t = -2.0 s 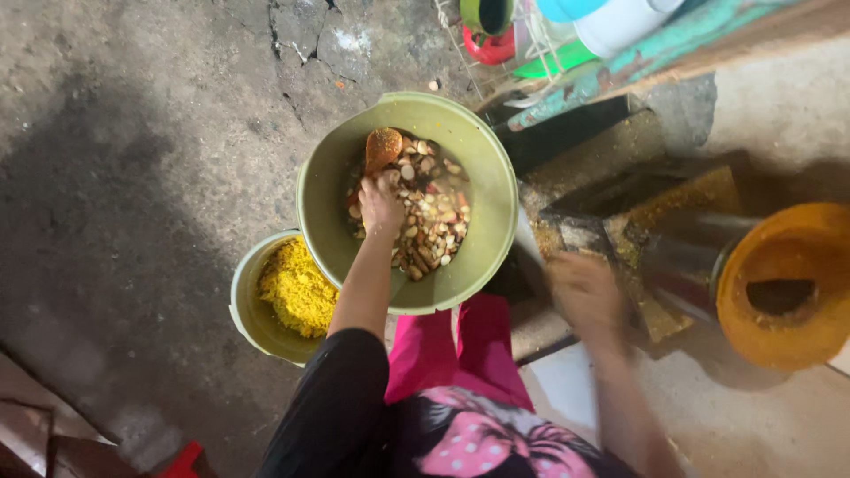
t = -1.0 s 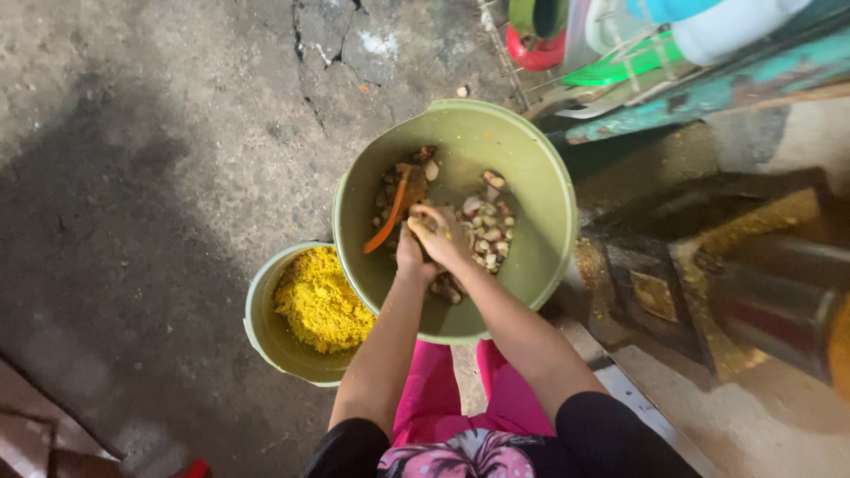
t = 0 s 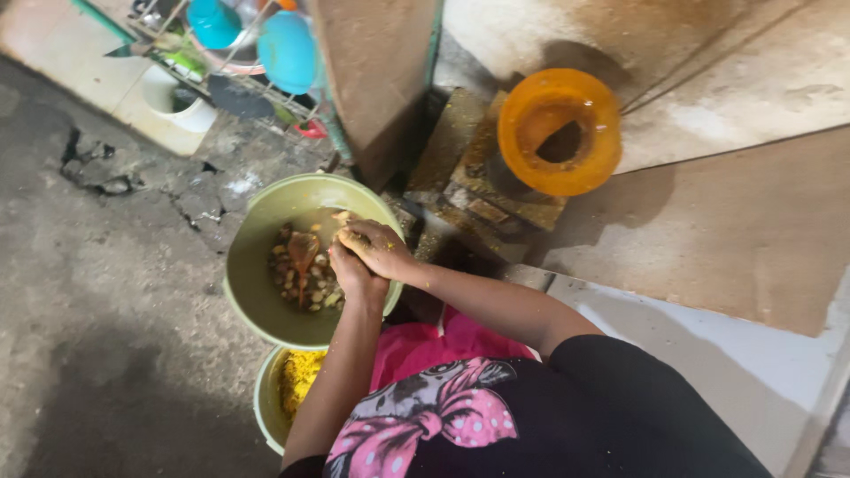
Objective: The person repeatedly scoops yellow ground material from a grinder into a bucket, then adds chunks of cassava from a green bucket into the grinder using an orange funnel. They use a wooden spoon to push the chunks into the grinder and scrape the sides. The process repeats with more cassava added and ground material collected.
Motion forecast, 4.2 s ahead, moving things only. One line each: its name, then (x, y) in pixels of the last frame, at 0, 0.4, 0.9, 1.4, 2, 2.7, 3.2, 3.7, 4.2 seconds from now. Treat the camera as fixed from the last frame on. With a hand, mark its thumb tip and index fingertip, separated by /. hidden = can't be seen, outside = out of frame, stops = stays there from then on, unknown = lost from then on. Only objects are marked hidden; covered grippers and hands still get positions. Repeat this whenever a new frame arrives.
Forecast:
orange spoon: (303, 258) (303, 258) (303, 258) (303, 258) (303, 258) (303, 258) (306, 268) (306, 300) (411, 190)
handful of cassava chunks: (353, 246) (459, 163) (550, 102) (548, 109) stops
left hand: (333, 232)/(350, 222) (440, 150)/(452, 147) (535, 76)/(536, 75) (532, 124)/(528, 84) (355, 215)/(341, 207) (304, 279)/(276, 276) (301, 282)/(294, 290) (287, 319)/(282, 329) (418, 241)/(420, 228)
right hand: (344, 238)/(343, 231) (462, 148)/(451, 148) (554, 76)/(543, 68) (553, 95)/(546, 79) (597, 123)/(601, 104) (539, 186)/(535, 173) (539, 195)/(540, 181) (501, 202)/(503, 190) (446, 210)/(441, 187)

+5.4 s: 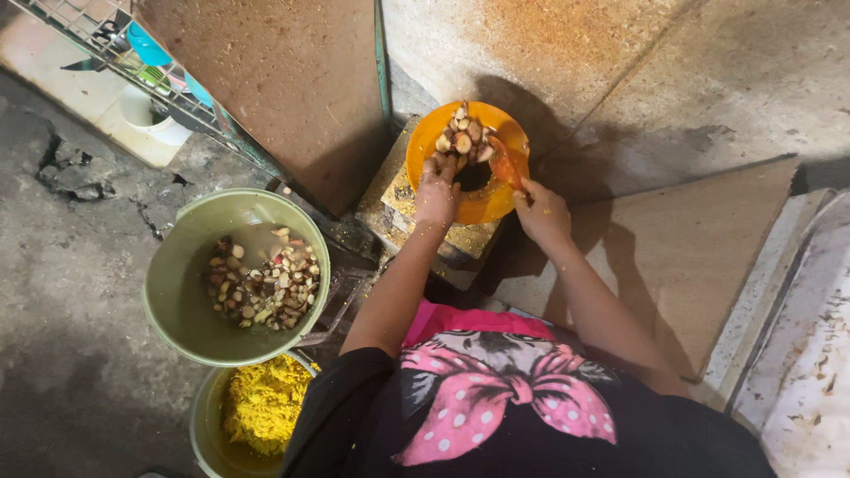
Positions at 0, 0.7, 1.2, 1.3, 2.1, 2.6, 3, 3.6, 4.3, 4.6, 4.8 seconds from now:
orange spoon: (506, 167) (504, 153) (506, 168) (506, 150) (497, 162) (492, 164) (492, 163) (491, 165) (490, 165) (506, 143) (493, 134)
left hand: (458, 188)/(452, 157) (447, 186)/(452, 156) (454, 184)/(451, 157) (456, 187)/(437, 147) (455, 186)/(450, 139) (454, 186)/(461, 148) (465, 190)/(468, 145) (460, 186)/(467, 155) (458, 187)/(455, 157) (461, 181)/(456, 143) (463, 160)/(445, 133)
right hand: (519, 192)/(525, 177) (514, 177)/(519, 158) (517, 195)/(524, 178) (517, 183)/(523, 164) (510, 188)/(514, 167) (511, 193)/(515, 173) (508, 191)/(512, 172) (508, 193)/(511, 174) (509, 194)/(511, 174) (517, 170)/(522, 152) (501, 156)/(504, 137)

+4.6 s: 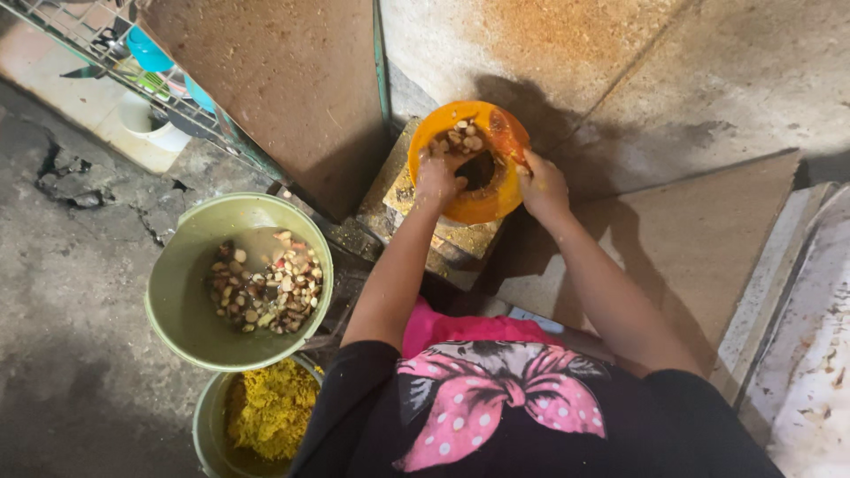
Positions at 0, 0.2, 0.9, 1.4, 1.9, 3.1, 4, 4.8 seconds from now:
orange spoon: (507, 142) (494, 134) (499, 161) (510, 168) (507, 163) (494, 184) (528, 146) (550, 104)
orange funnel lid: (469, 161) (469, 161) (469, 161) (469, 161) (469, 161) (469, 161) (467, 159) (438, 110)
handful of cassava chunks: (460, 139) (463, 139) (470, 175) hidden hidden hidden hidden hidden
left hand: (462, 181)/(457, 144) (464, 161)/(446, 134) (452, 171)/(459, 159) (455, 185)/(460, 162) (459, 187)/(461, 171) (475, 226)/(456, 161) (469, 233)/(467, 185) (485, 157)/(465, 129)
right hand: (519, 170)/(523, 151) (502, 156)/(505, 137) (520, 181)/(519, 162) (521, 194)/(526, 175) (516, 192)/(521, 168) (518, 198)/(511, 191) (546, 169)/(547, 147) (548, 149)/(560, 124)

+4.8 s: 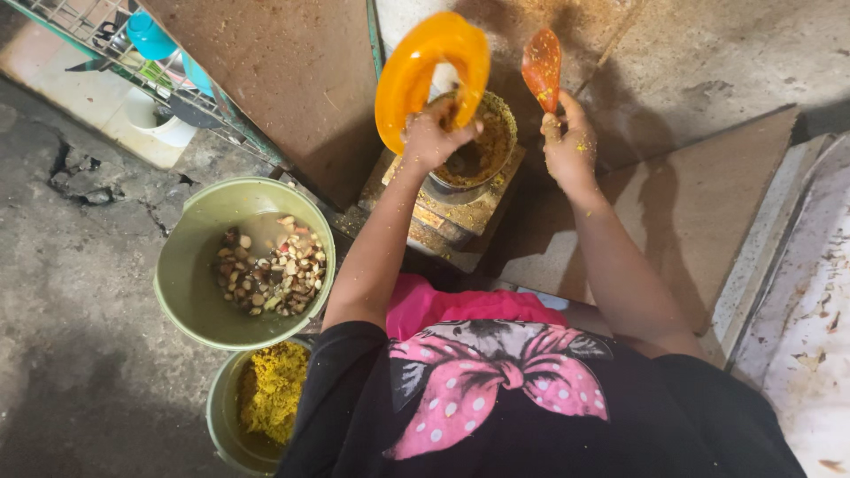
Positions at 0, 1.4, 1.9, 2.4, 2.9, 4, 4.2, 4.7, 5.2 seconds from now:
orange spoon: (545, 74) (496, 114) (496, 91) (484, 124) (509, 119) (500, 120) (489, 150) (486, 137) (511, 64)
orange funnel lid: (432, 84) (444, 108) (457, 97) (453, 91) (449, 96) (443, 90) (432, 80) (422, 69) (461, 77)
left hand: (480, 130)/(459, 103) (426, 118)/(448, 125) (448, 110)/(464, 129) (442, 73)/(449, 98) (432, 92)/(435, 108) (421, 105)/(426, 113) (408, 98)/(417, 110) (408, 95)/(419, 92) (452, 123)/(446, 119)
right hand: (544, 120)/(555, 94) (511, 138)/(507, 132) (510, 122)/(511, 101) (507, 164)/(508, 134) (528, 150)/(529, 127) (515, 156)/(516, 132) (506, 175)/(510, 152) (496, 172)/(504, 148) (523, 103)/(531, 72)

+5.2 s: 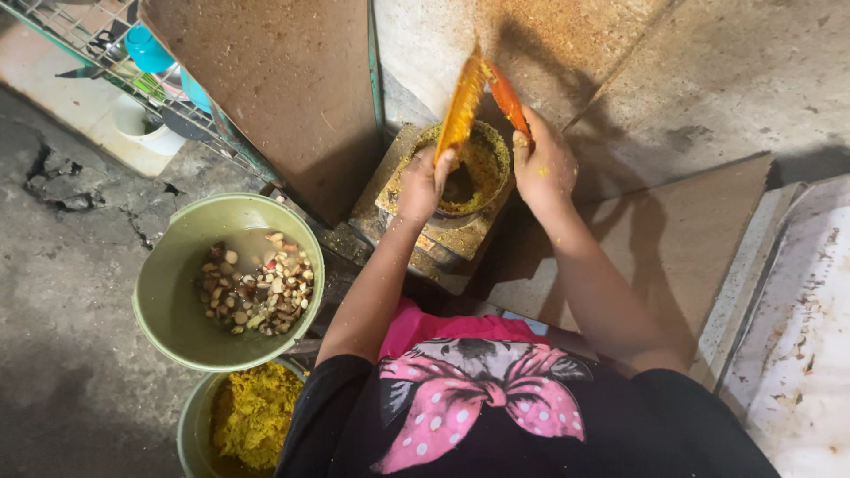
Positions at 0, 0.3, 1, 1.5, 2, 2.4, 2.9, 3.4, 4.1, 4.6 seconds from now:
orange spoon: (507, 100) (477, 144) (481, 139) (448, 176) (475, 179) (485, 172) (467, 199) (459, 175) (462, 177) (462, 149)
orange funnel lid: (460, 110) (443, 104) (274, 225) (260, 300) (281, 309) (273, 296) stops
left hand: (448, 151)/(442, 147) (440, 140)/(437, 141) (281, 250)/(278, 247) (279, 306)/(279, 306) (301, 310)/(296, 305) (333, 268)/(322, 258) (457, 228)/(418, 160) (462, 219)/(410, 151) stops
right hand: (517, 136)/(526, 108) (498, 182)/(501, 155) (503, 161)/(496, 148) (475, 181)/(463, 175) (506, 171)/(491, 177) (507, 188)/(506, 190) (494, 207)/(492, 211) (458, 190)/(456, 199) (477, 196)/(476, 189) (470, 163)/(472, 162)

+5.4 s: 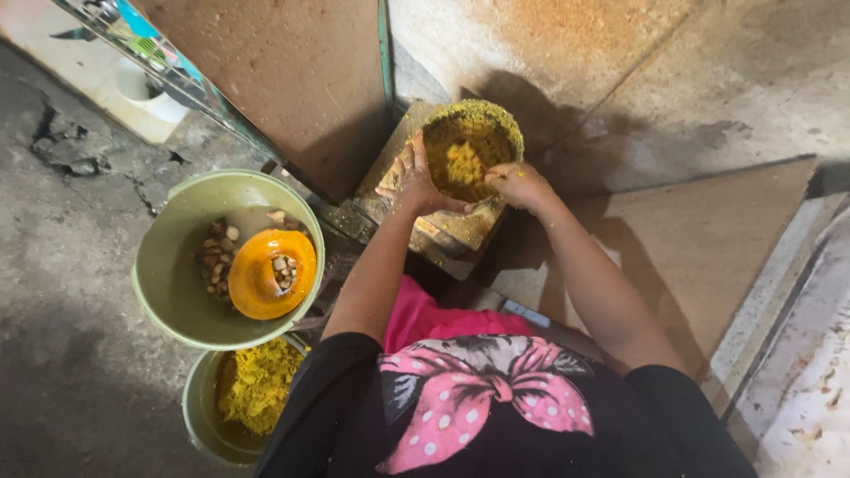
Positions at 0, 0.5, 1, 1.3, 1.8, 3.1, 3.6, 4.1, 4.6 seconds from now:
orange spoon: (478, 173) (485, 155) (502, 144) (494, 136) (446, 150) (493, 159) (483, 176) (454, 168) (461, 143)
right hand: (485, 183)/(487, 179) (497, 177)/(499, 178) (514, 169)/(516, 164) (501, 156)/(503, 157) (459, 163)/(462, 150) (503, 176)/(508, 171) (506, 183)/(509, 183) (460, 175)/(463, 182) (463, 156)/(469, 151)

